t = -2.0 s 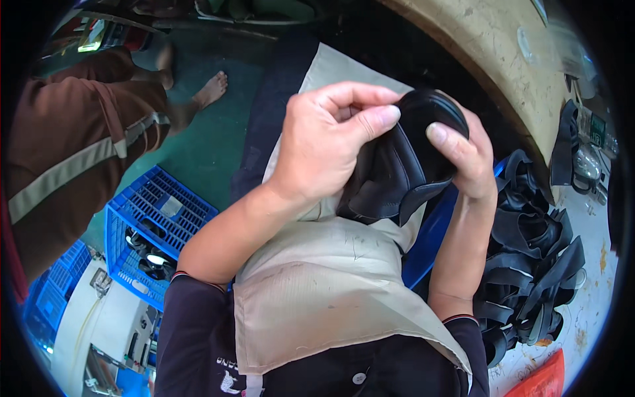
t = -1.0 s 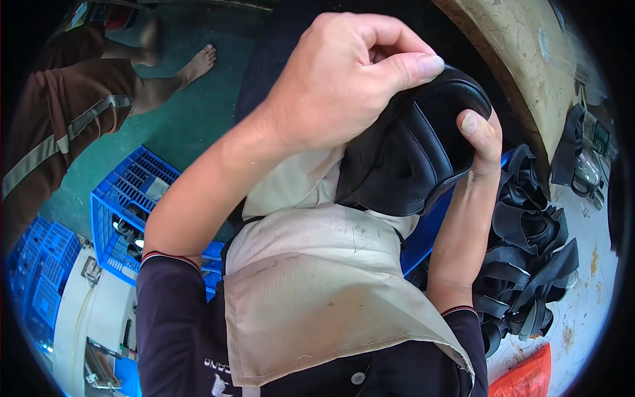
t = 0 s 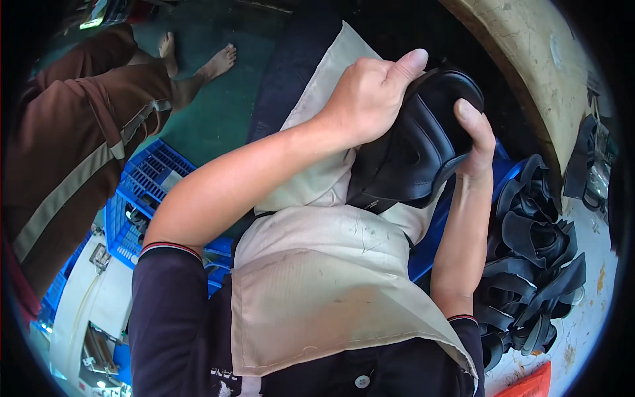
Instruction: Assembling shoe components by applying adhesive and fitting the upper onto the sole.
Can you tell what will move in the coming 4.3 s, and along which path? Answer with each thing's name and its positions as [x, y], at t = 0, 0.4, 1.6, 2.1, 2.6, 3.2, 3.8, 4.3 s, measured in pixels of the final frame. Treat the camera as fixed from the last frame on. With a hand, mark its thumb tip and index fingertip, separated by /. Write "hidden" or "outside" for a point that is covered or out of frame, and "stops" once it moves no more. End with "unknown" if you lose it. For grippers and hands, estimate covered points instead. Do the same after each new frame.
black cross-strap wedge sandal: [415, 141] [445, 169] [456, 201] [449, 179] [500, 206] [445, 166] [408, 158] [452, 175]
left hand: [423, 52]/[400, 93] [439, 114]/[418, 151] [432, 143]/[422, 149] [455, 133]/[451, 142] [539, 131]/[517, 140] [451, 52]/[449, 78] [413, 74]/[415, 96] [467, 97]/[448, 128]
right hand: [455, 106]/[423, 80] [484, 144]/[459, 114] [505, 195]/[475, 164] [490, 164]/[463, 135] [521, 181]/[500, 162] [500, 164]/[482, 132] [413, 177]/[411, 142] [465, 172]/[474, 131]

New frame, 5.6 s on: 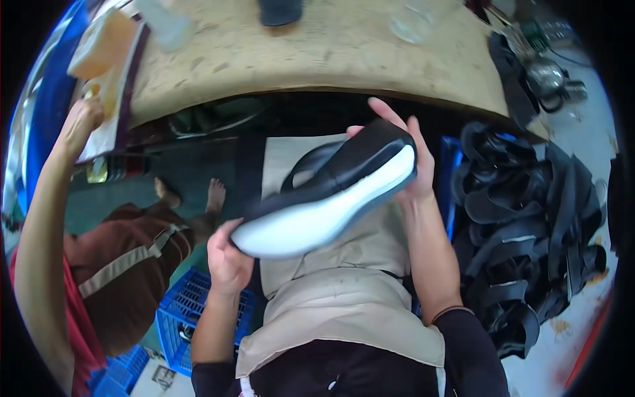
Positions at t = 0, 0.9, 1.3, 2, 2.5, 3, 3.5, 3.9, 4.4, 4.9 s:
black cross-strap wedge sandal: [327, 194] [286, 211] [278, 211] [264, 212] [262, 219] [247, 218] [241, 210] [222, 226] [246, 225] [198, 205]
left hand: [219, 235]/[242, 209] [258, 184]/[281, 155] [253, 185]/[264, 154] [249, 192]/[253, 164] [249, 201]/[244, 170] [236, 214]/[214, 176] [224, 215]/[197, 178] [214, 231]/[196, 193] [236, 235]/[211, 190] [221, 218]/[161, 153]
right hand: [409, 124]/[378, 99] [278, 183]/[261, 152] [274, 186]/[260, 149] [263, 182]/[254, 155] [264, 204]/[260, 174] [277, 223]/[274, 216] [270, 222]/[268, 198] [238, 240]/[236, 211] [240, 210]/[248, 216] [271, 198]/[263, 176]

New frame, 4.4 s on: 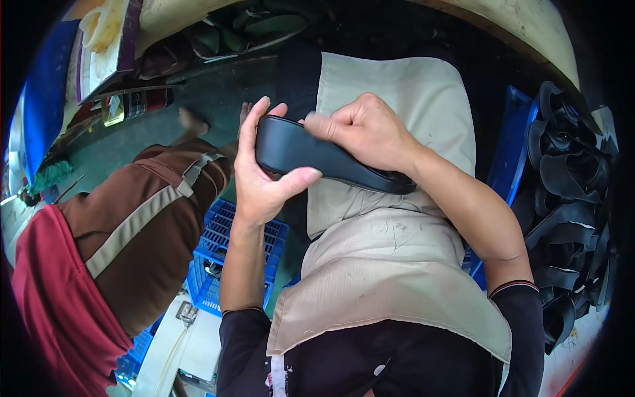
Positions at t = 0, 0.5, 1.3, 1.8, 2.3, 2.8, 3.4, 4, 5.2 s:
black cross-strap wedge sandal: [325, 156] [297, 117] [324, 141] [321, 140] [318, 168] [215, 291] hidden hidden hidden
left hand: [313, 172]/[266, 105] [347, 153]/outside [242, 98]/[261, 114] [236, 93]/[258, 87] [241, 128]/[244, 123] [177, 304]/[180, 298] [211, 254]/[206, 247] unknown
right hand: [316, 134]/[324, 142] [406, 117]/[377, 80] [344, 160]/[357, 160] [349, 188]/[356, 160] [356, 209]/[364, 179] [255, 218]/[241, 168] unknown

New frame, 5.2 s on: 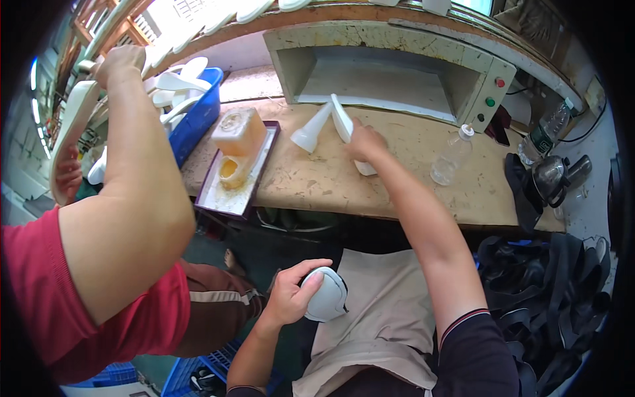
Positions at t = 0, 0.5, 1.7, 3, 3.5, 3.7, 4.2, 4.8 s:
black sandal upper with grey flap: [323, 295] [334, 209] [373, 253] [344, 275] [371, 275] [374, 283] [371, 271] [340, 265]
white wedge sole: [349, 131] [365, 102] [415, 258] [371, 296] [354, 321] [344, 325] [348, 324] [381, 286]
translucent white conical bottle: [310, 131] [333, 119] [334, 142] stops
left hand: [315, 277]/[326, 265] [334, 153]/[307, 143] [355, 224]/[357, 218] [344, 250]/[353, 250] [348, 268]/[359, 264] [356, 289]/[364, 279] [336, 266]/[348, 261] [330, 244]/[338, 241]
right hand: [344, 138]/[356, 120] [391, 120]/[382, 94] [430, 262]/[420, 248] [374, 285]/[371, 289] [374, 301]/[381, 304] [370, 307]/[380, 308] [395, 288]/[376, 292] [369, 272]/[359, 255]

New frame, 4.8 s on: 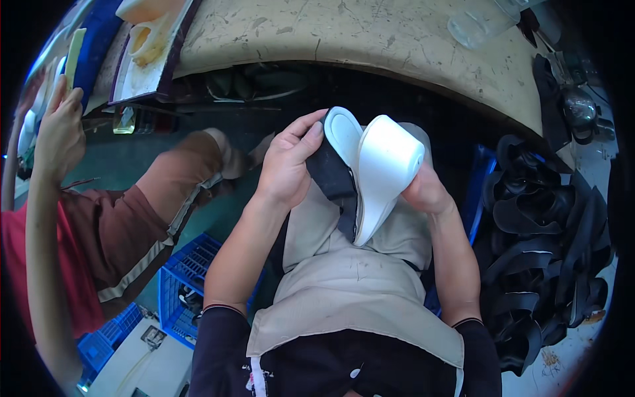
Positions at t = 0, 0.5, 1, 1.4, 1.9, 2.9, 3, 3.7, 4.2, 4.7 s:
black sandal upper with grey flap: [337, 164] [326, 185] [308, 195] [319, 186] [335, 182] [325, 204] [323, 201] [387, 97] [356, 177] [346, 181]
white wedge sole: [385, 174] [358, 183] [340, 188] [353, 181] [375, 168] [355, 194] [352, 190] [329, 98] [327, 162] [316, 163]
left hand: [315, 122]/[330, 112] [309, 128]/[330, 129] [292, 137]/[316, 137] [304, 123]/[327, 122] [321, 103]/[347, 101] [335, 214]/[338, 189] [335, 220]/[338, 190] [351, 157]/[320, 114] [331, 161]/[322, 150] [321, 167]/[314, 155]
right hand: [405, 189]/[375, 143] [361, 209]/[355, 171] [344, 214]/[340, 177] [357, 211]/[352, 166] [380, 213]/[371, 148] [354, 234]/[347, 178] [353, 237]/[345, 180] [346, 226]/[370, 120] [361, 174]/[355, 148] [342, 185]/[338, 165]

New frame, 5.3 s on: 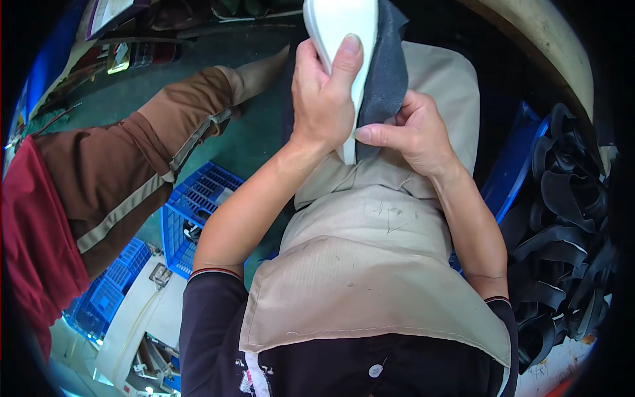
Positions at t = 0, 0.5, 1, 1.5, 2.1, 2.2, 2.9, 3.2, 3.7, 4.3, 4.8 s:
black sandal upper with grey flap: [383, 79] outside outside outside [233, 56] [243, 59] [259, 55] [265, 64] [266, 73] outside [504, 11]
white wedge sole: [345, 55] hidden hidden hidden outside outside outside outside outside hidden hidden
clear bottle with needle tip: hidden hidden hidden hidden [511, 33] [501, 36] [513, 37] [513, 30] [504, 15] hidden hidden

